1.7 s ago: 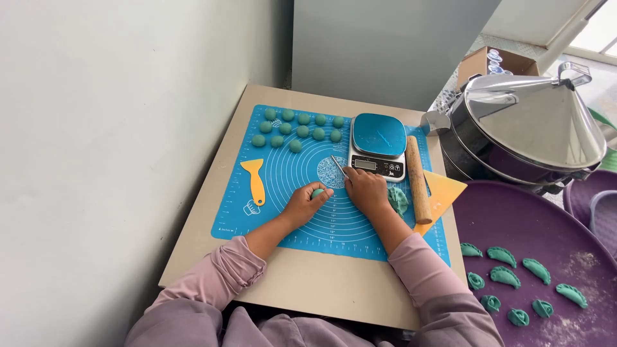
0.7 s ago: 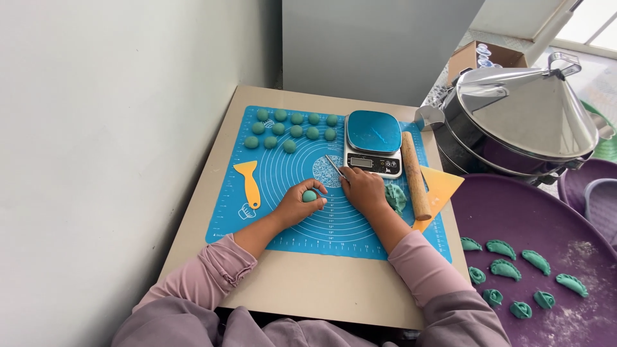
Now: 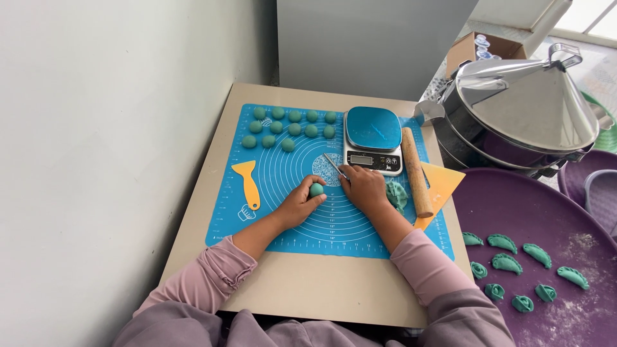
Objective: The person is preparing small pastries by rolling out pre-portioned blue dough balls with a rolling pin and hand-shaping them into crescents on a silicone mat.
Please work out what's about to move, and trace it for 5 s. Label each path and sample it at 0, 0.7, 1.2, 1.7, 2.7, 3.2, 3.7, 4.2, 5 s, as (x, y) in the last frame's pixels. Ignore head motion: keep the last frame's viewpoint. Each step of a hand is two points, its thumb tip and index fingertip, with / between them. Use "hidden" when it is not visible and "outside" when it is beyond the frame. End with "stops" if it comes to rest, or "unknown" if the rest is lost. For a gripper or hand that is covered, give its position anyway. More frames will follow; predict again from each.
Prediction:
blue-green dough piece: (316, 190) (322, 209) (323, 213) (326, 215) (322, 219) stops
wooden rolling pin: (415, 173) (411, 168) (416, 169) (417, 155) (320, 212) (326, 214) (325, 220) (327, 206) (324, 217)
left hand: (324, 194)/(325, 183) (334, 220)/(331, 205) (328, 221)/(330, 205) (331, 224)/(332, 208) (309, 197)/(303, 202) (305, 202)/(303, 185) (306, 209)/(302, 191) (308, 188)/(303, 164) (310, 204)/(308, 179)
right hand: (341, 175)/(341, 167) (393, 166)/(404, 153) (405, 177)/(420, 159) (410, 172)/(427, 153) (337, 202)/(334, 194) (340, 200)/(340, 184) (338, 211)/(334, 198) (336, 190)/(342, 163) (338, 207)/(346, 181)

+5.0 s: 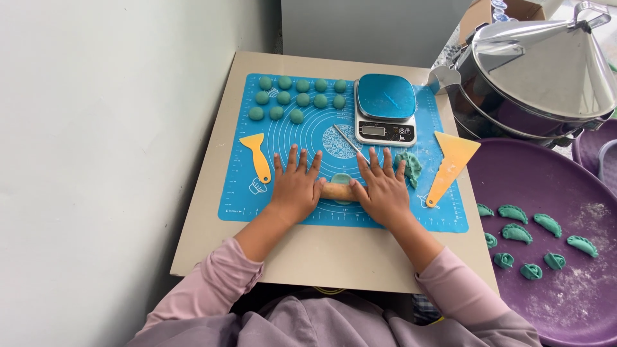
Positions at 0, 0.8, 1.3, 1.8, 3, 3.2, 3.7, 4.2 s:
blue-green dough piece: (340, 185) (340, 185) (340, 185) (340, 185) (348, 195) (353, 191) (346, 179) (347, 178)
wooden rolling pin: (338, 192) (338, 172) (341, 186) (344, 177) (373, 160) stops
left hand: (323, 179)/(320, 154) (328, 144)/(312, 121) (332, 174)/(329, 158) (305, 151)/(316, 135) (349, 184)/(353, 183) (350, 178)/(353, 174) (338, 177)/(338, 155) (341, 173)/(346, 156)
right hand: (351, 181)/(358, 155) (344, 143)/(361, 112) (343, 198)/(343, 174) (357, 194)/(357, 181) (377, 160)/(368, 168) stops

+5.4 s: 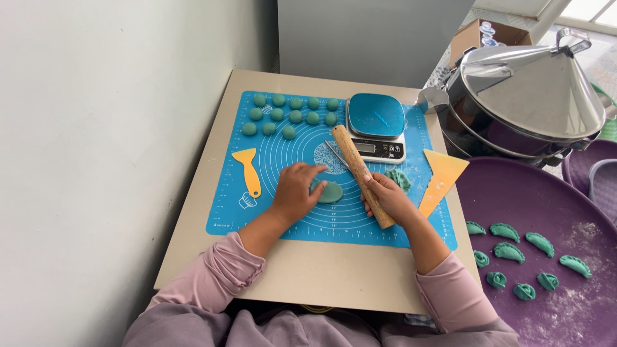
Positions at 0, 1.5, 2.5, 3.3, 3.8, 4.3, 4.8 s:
wooden rolling pin: (362, 175) (327, 199) (327, 196) (329, 201) (332, 186) stops
thin metal stick: (347, 165) (347, 165) (327, 176) (341, 169) (343, 159) stops
left hand: (324, 182)/(326, 167) (310, 210)/(302, 180) (315, 196)/(306, 167) (323, 198)/(306, 169) (325, 170)/(309, 144) (322, 176)/(307, 146) (321, 181)/(305, 151)
right hand: (365, 177)/(357, 183) (346, 195)/(349, 179) (345, 186)/(350, 163) (343, 197)/(351, 184) (345, 169)/(347, 156) (343, 178)/(345, 163) (339, 181)/(346, 160)

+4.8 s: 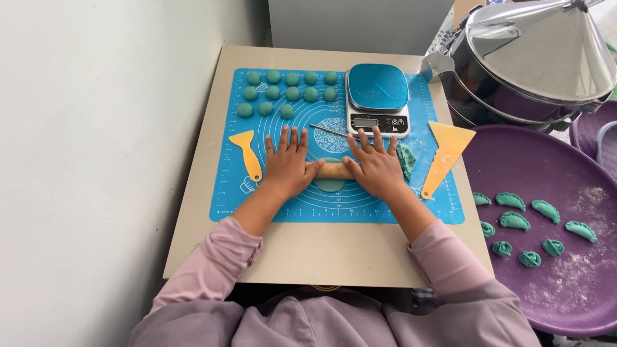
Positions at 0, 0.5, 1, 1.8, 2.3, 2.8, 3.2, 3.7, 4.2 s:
wooden rolling pin: (334, 171) (333, 164) (337, 159) (385, 122) stops
left hand: (323, 161)/(305, 131) (328, 150)/(310, 122) (320, 165)/(325, 157) (340, 163)/(341, 159) (337, 168)/(344, 165) (328, 168)/(320, 154) (334, 170)/(334, 167) (326, 175)/(319, 151) (336, 170)/(336, 172)
right hand: (342, 159)/(348, 137) (343, 149)/(348, 129) (349, 171)/(356, 155) (384, 138)/(374, 143) stops

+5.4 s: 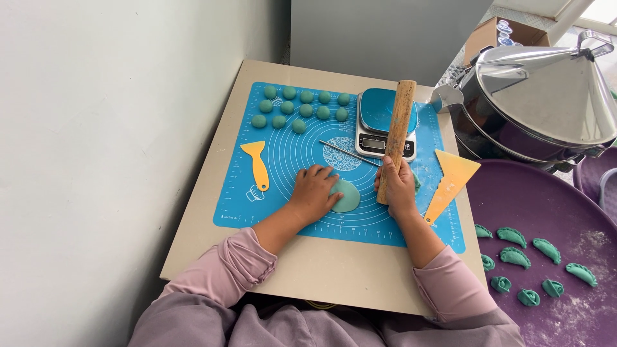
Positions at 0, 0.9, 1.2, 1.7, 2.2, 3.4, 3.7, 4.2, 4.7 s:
left hand: (341, 193)/(337, 178) (343, 188)/(349, 189) (335, 186)/(344, 184) (338, 185)/(341, 184) (337, 180)/(344, 181) (335, 189)/(341, 175) (335, 181)/(340, 175) (341, 187)/(352, 186) (335, 180)/(351, 186)

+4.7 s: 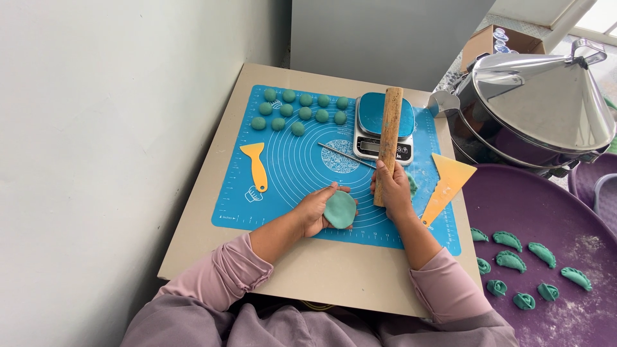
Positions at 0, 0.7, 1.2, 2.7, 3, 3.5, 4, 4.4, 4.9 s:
blue-green dough piece: (339, 209) (337, 203) (338, 198) (339, 197) (339, 194) (338, 189) (336, 187) (338, 189) (339, 195)
wooden rolling pin: (389, 147) (389, 147) (381, 149) (357, 164) (352, 166) (351, 169) stops
left hand: (335, 183)/(350, 189) (331, 185)/(338, 184) (339, 202)/(338, 179) (338, 185)/(341, 185) (339, 187)/(341, 182) (339, 196)/(338, 178) (335, 184)/(335, 173) (337, 186)/(337, 175) (342, 199)/(342, 184)
right hand: (381, 161)/(378, 163) (381, 162)/(378, 164) (374, 164)/(373, 166) (362, 185)/(369, 166) (363, 189)/(366, 167) (362, 190)/(365, 168) (362, 175)/(361, 166) (347, 182)/(344, 178) (349, 185)/(347, 184)

